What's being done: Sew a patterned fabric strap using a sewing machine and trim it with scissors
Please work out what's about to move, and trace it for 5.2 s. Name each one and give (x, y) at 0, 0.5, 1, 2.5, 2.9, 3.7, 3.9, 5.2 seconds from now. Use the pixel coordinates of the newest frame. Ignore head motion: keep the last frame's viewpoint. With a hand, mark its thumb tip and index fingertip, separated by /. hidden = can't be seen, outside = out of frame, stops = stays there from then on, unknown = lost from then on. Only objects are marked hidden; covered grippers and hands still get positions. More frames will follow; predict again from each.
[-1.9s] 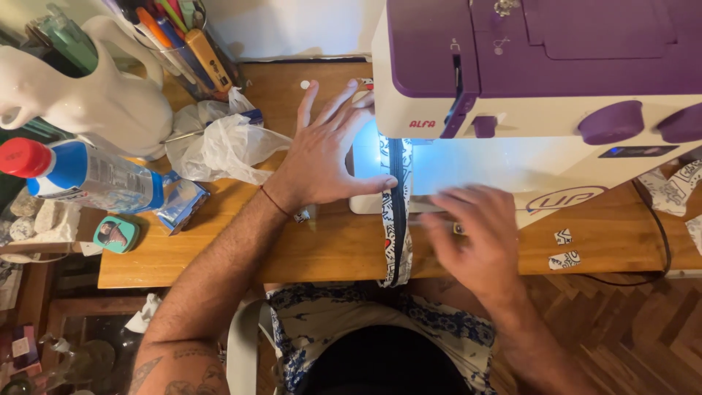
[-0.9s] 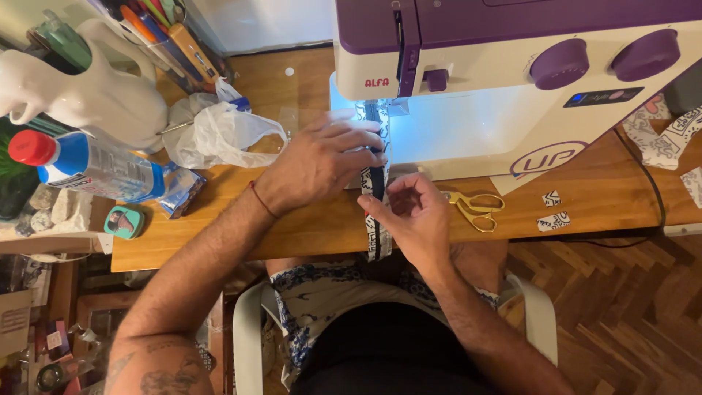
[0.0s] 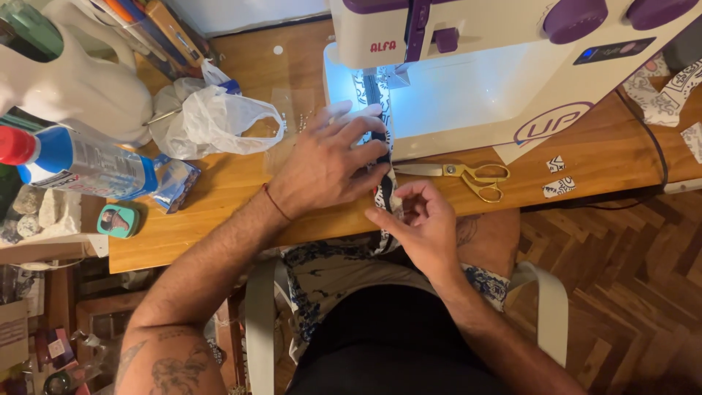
patterned fabric strap with black zipper: (383, 165) (383, 162) (382, 158) (377, 152) (374, 152) (375, 151) (376, 151) (371, 140)
left hand: (390, 166)/(384, 155) (386, 168)/(390, 158) (376, 181)/(387, 172) (378, 136)/(389, 121) (374, 134)/(388, 120) (374, 133)/(387, 119) (372, 130)/(385, 117) (367, 116)/(385, 108)
right hand: (372, 213)/(394, 194) (392, 205)/(399, 201) (395, 154)/(409, 143) (371, 170)/(384, 141) (372, 170)/(380, 139) (371, 177)/(381, 138) (371, 177)/(381, 135) (364, 176)/(379, 125)

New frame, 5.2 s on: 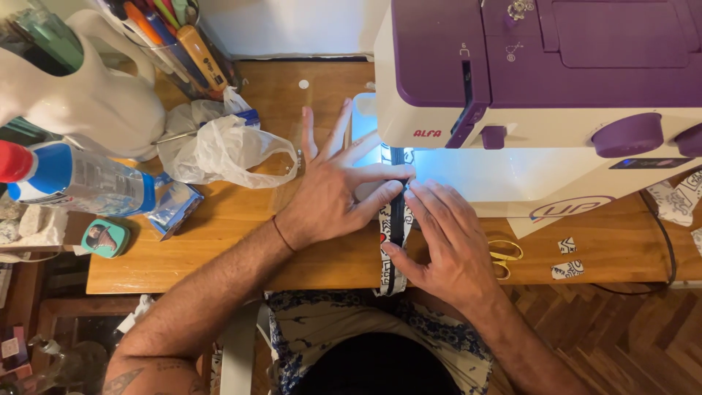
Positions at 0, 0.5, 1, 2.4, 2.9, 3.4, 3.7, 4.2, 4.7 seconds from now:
left hand: (399, 187)/(416, 177) (398, 183)/(416, 173) (398, 181)/(415, 166) (400, 182)/(390, 115) (405, 195)/(387, 117) (404, 200)/(387, 106) (402, 198)/(387, 109) (402, 193)/(386, 103) (402, 189)/(382, 103)
right hand: (383, 243)/(408, 194) (383, 240)/(408, 190) (383, 236)/(407, 185) (385, 242)/(408, 175) (388, 238)/(407, 171) (388, 236)/(410, 166) (393, 236)/(414, 164) (394, 235)/(414, 160) (400, 239)/(413, 179)

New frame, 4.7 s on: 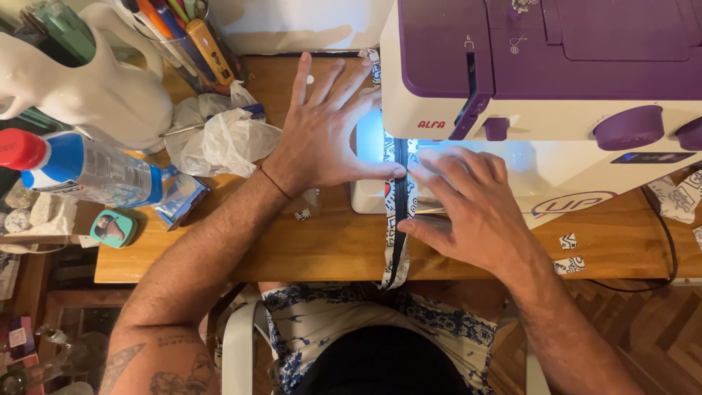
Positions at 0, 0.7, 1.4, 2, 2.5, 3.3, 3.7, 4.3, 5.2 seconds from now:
left hand: (401, 179)/(383, 94) (401, 226)/(391, 222) (398, 197)/(394, 225) (398, 187)/(405, 202) (388, 185)/(392, 204) (404, 179)/(417, 162) (391, 182)/(412, 171) (392, 191)/(415, 166) (391, 211)/(416, 158)
right hand: (399, 228)/(413, 169) (398, 235)/(407, 218) (408, 235)/(409, 237) (436, 187)/(419, 176) (408, 183)/(404, 181) (417, 191)/(412, 189) (419, 207)/(409, 197) (411, 217)/(408, 189) (414, 209)/(410, 181)

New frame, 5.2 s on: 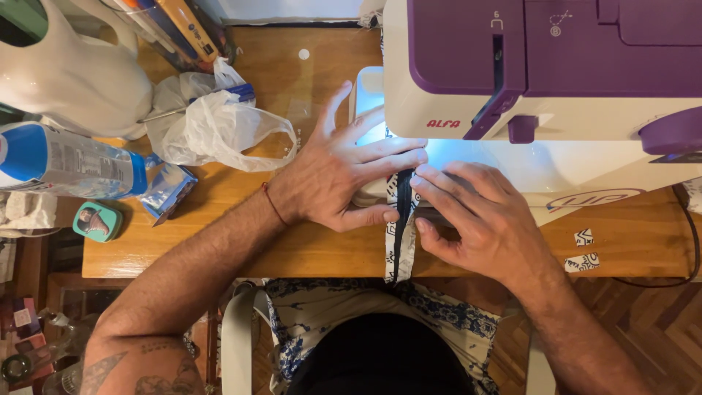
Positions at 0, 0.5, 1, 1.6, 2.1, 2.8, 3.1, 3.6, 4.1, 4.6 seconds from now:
patterned fabric strap with black zipper: (403, 184) (404, 183) (403, 179) (404, 167) (404, 168) (403, 162) (402, 159) (401, 155) (401, 155) (408, 197)
left hand: (395, 217)/(425, 154) (389, 236)/(423, 147) (376, 236)/(419, 157) (405, 181)/(383, 142) (406, 183)/(383, 137) (405, 178)/(382, 127) (404, 175)/(378, 119) (404, 172)/(381, 98) (402, 170)/(380, 119) (401, 194)/(414, 188)
right hand: (421, 212)/(418, 182) (423, 213)/(416, 176) (426, 213)/(417, 174) (424, 213)/(416, 173) (423, 216)/(414, 172) (422, 211)/(415, 166) (422, 210)/(416, 162) (424, 202)/(414, 157) (420, 204)/(423, 158) (389, 231)/(429, 200)

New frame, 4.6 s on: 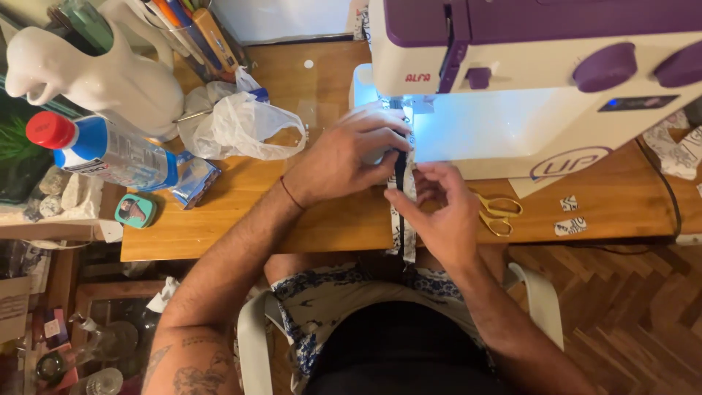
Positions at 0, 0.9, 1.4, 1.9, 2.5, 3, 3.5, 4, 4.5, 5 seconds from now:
patterned fabric strap with black zipper: (403, 162) (407, 165) (407, 159) (408, 145) (406, 161) (406, 158) (405, 159) (405, 159) (404, 156) (402, 136)
left hand: (396, 157)/(406, 151) (406, 166)/(420, 149) (405, 166)/(421, 147) (402, 161)/(423, 145) (412, 148)/(424, 128) (404, 146)/(427, 124) (403, 149)/(427, 126) (403, 146)/(427, 124) (404, 143)/(428, 122) (404, 154)/(395, 127)
right hand: (389, 195)/(422, 168) (404, 183)/(419, 169) (409, 158)/(407, 169) (416, 168)/(415, 185) (415, 175)/(413, 192) (415, 175)/(413, 192) (416, 176)/(412, 191) (416, 173)/(413, 188) (410, 165)/(422, 155) (412, 164)/(409, 147)

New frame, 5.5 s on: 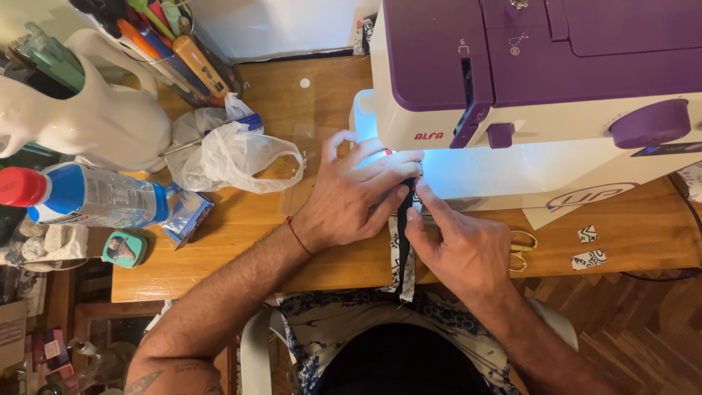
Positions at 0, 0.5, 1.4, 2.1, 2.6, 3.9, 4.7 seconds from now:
patterned fabric strap with black zipper: (408, 191) (407, 192) (405, 186) (402, 173) stops
left hand: (404, 187)/(424, 169) (405, 186)/(416, 172) (403, 182)/(417, 163) (402, 189)/(389, 163) (404, 192)/(393, 158) (407, 200)/(393, 156) (408, 194)/(392, 150)
right hand: (417, 212)/(417, 187) (417, 209)/(416, 182) (414, 211)/(418, 175) (429, 183)/(430, 161) (413, 169)/(422, 165) (420, 192)/(430, 169) (421, 188)/(432, 162)

